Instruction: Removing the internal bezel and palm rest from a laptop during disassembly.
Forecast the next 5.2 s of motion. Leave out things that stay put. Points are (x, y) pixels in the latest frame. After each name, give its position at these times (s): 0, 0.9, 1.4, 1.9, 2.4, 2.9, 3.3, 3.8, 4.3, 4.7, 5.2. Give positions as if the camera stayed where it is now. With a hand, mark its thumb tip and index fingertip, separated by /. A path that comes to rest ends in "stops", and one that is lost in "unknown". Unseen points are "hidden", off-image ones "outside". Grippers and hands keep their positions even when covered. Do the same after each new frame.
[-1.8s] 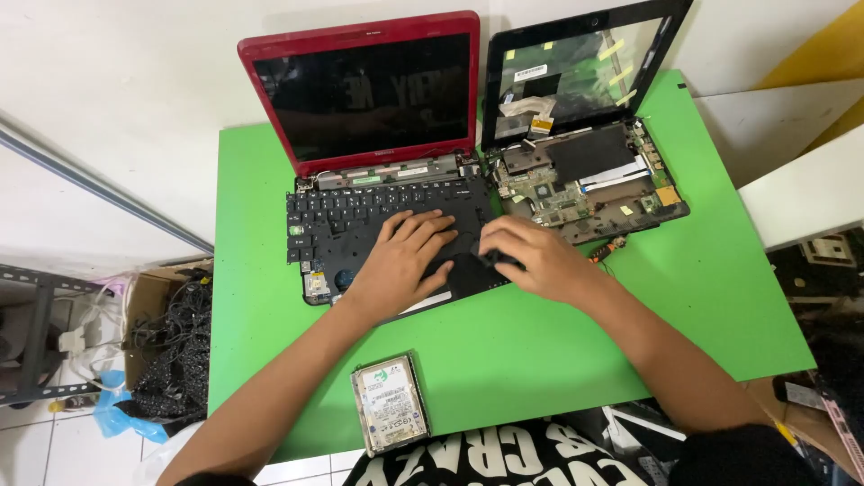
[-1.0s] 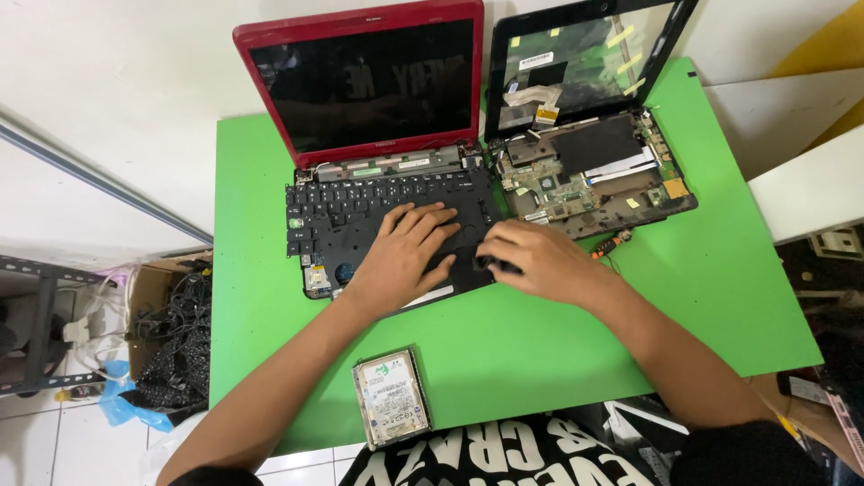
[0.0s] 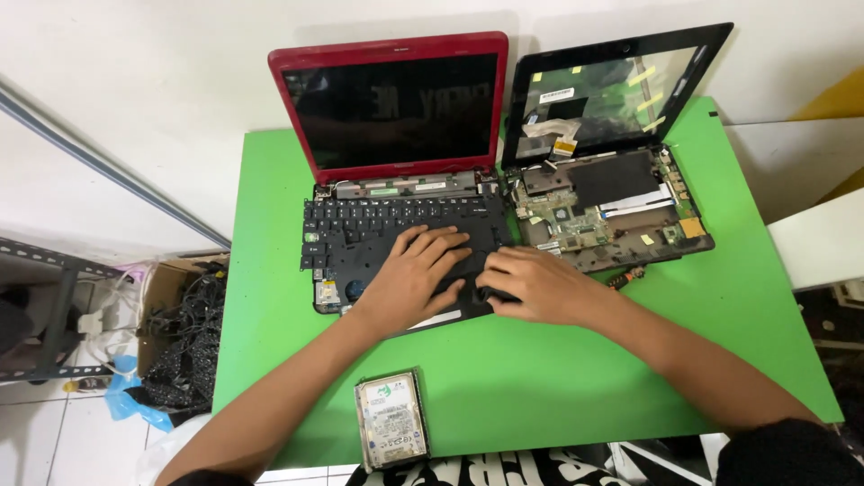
small black cloth: (494, 293) (494, 281) (494, 292) (492, 296) (500, 306) (498, 299) (498, 308) (497, 314) (497, 300) (497, 306) (498, 311)
left hand: (465, 283)/(469, 256) (471, 277)/(473, 250) (474, 267)/(470, 250) stops
right hand: (489, 298)/(485, 287) (490, 283)/(482, 272) (487, 293)/(481, 284) (488, 295)/(480, 287) (492, 308)/(482, 301) (489, 301)/(477, 295) (491, 309)/(483, 305) (491, 313)/(482, 308) (489, 303)/(480, 294) (492, 310)/(482, 301) (494, 314)/(484, 307)

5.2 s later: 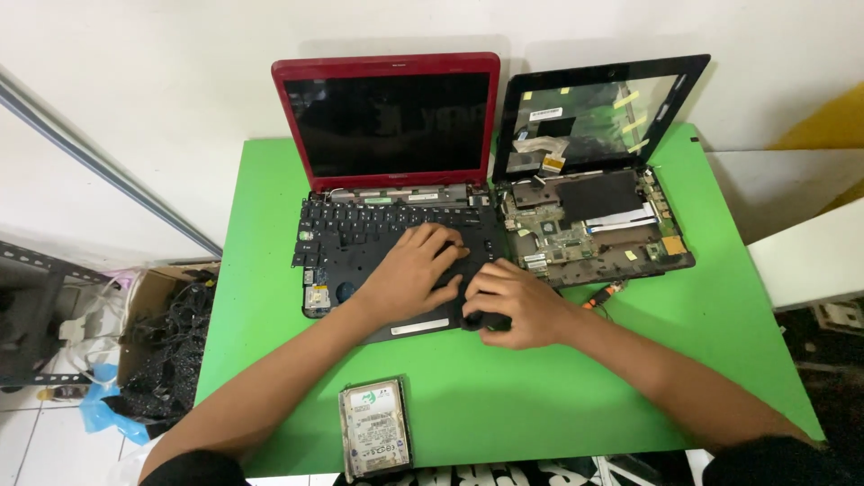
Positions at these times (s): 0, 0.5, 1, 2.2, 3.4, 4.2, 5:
left hand: (461, 279)/(457, 263) (461, 279)/(458, 261) (461, 279)/(457, 261) (461, 278)/(457, 261) (461, 276)/(458, 260) (461, 285)/(460, 265) (459, 280)/(444, 215)
right hand: (480, 323)/(470, 316) (474, 313)/(466, 306) (474, 327)/(467, 310) (469, 322)/(456, 315) (469, 320)/(461, 306) (470, 314)/(462, 300) (470, 324)/(461, 308)

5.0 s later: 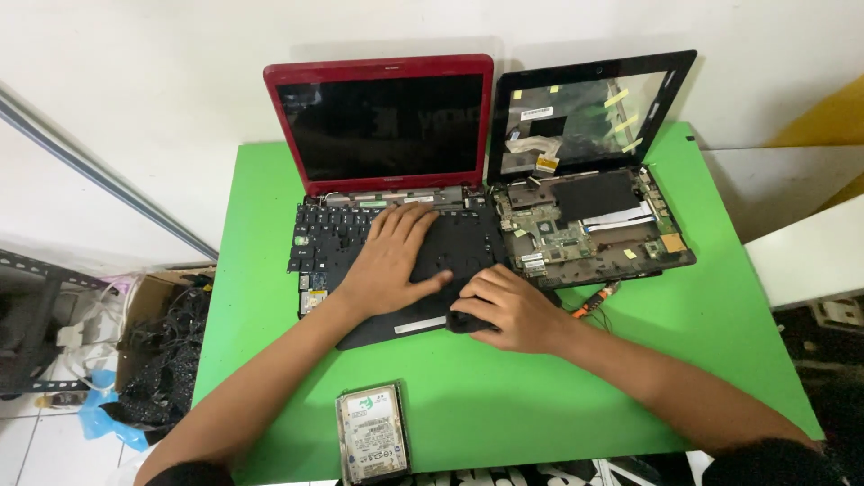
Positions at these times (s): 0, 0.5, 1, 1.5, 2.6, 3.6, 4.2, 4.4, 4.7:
small black cloth: (467, 321) (470, 324) (480, 296) (467, 314) (469, 307) (479, 301) (472, 298) (468, 329) (474, 290)
left hand: (454, 282)/(438, 217) (442, 260)/(430, 228) (451, 249)/(439, 217) stops
right hand: (466, 326)/(457, 310) (462, 328)/(456, 311) (475, 295)/(468, 282) (464, 313)/(454, 301) (468, 311)/(461, 296) (467, 308)/(468, 294) (471, 303)/(462, 286) (466, 320)/(455, 313) (475, 293)/(465, 280)

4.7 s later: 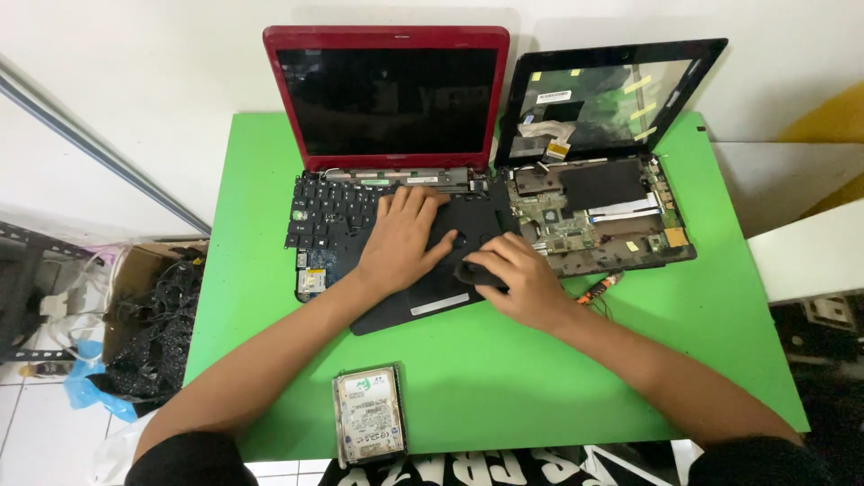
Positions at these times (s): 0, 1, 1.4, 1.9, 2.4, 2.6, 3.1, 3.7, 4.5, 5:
small black cloth: (477, 274) (472, 290) (471, 306) (472, 311) (470, 303) (470, 309) (470, 296) (445, 298) stops
right hand: (477, 277)/(468, 263) (469, 297)/(464, 278) (464, 305)/(459, 291) (462, 308)/(458, 295) (464, 305)/(460, 289) (464, 305)/(456, 294) (470, 290)/(463, 282) (449, 304)/(440, 288) (451, 301)/(438, 288) (451, 290)/(439, 281)

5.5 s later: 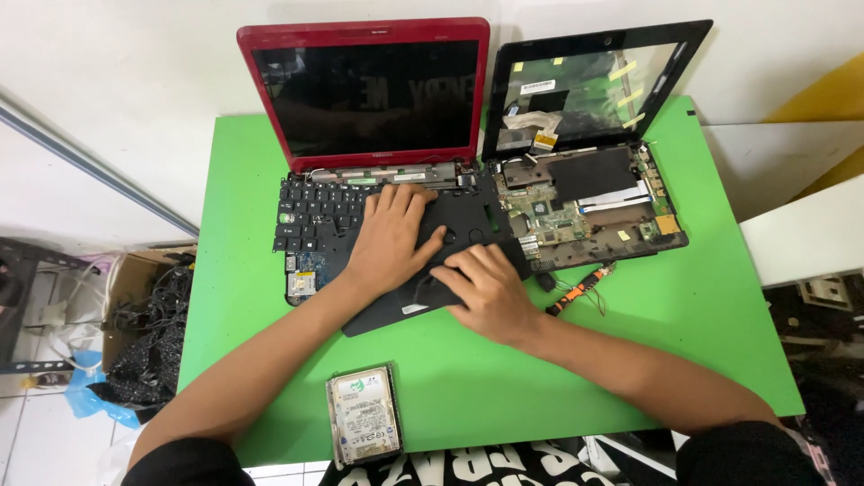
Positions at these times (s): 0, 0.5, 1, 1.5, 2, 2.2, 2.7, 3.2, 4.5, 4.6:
small black cloth: (436, 290) (422, 298) (427, 290) (422, 294) (382, 315) (386, 320) (373, 348) (379, 319) (414, 286) (415, 281)
left hand: (442, 231)/(433, 202) (443, 232)/(433, 201) (442, 235)/(433, 201) (436, 250)/(436, 205) (428, 234)/(437, 201) stops
right hand: (444, 287)/(437, 273) (426, 295)/(420, 285) (429, 296)/(424, 276) (427, 295)/(414, 280) (394, 317)/(380, 300) (393, 319)/(381, 304) (388, 323)/(365, 329) (390, 306)/(372, 305) (428, 288)/(413, 268) (425, 277)/(415, 263)

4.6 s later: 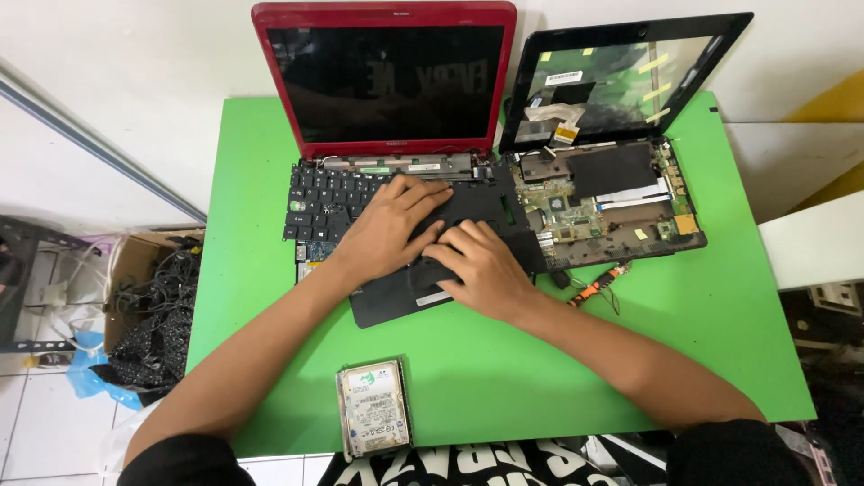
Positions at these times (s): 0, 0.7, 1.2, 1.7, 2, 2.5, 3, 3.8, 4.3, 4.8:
small black cloth: (428, 274) (447, 238) (449, 236) (447, 237) (446, 241) (446, 237) (455, 220) stops
right hand: (438, 269)/(429, 255) (460, 243)/(448, 222) (460, 239)/(447, 221) (461, 235)/(446, 221) (454, 243)/(443, 230) (453, 241)/(444, 224) (465, 227)/(458, 208) (456, 240)/(448, 219) (460, 234)/(455, 214) (458, 231)/(454, 213)

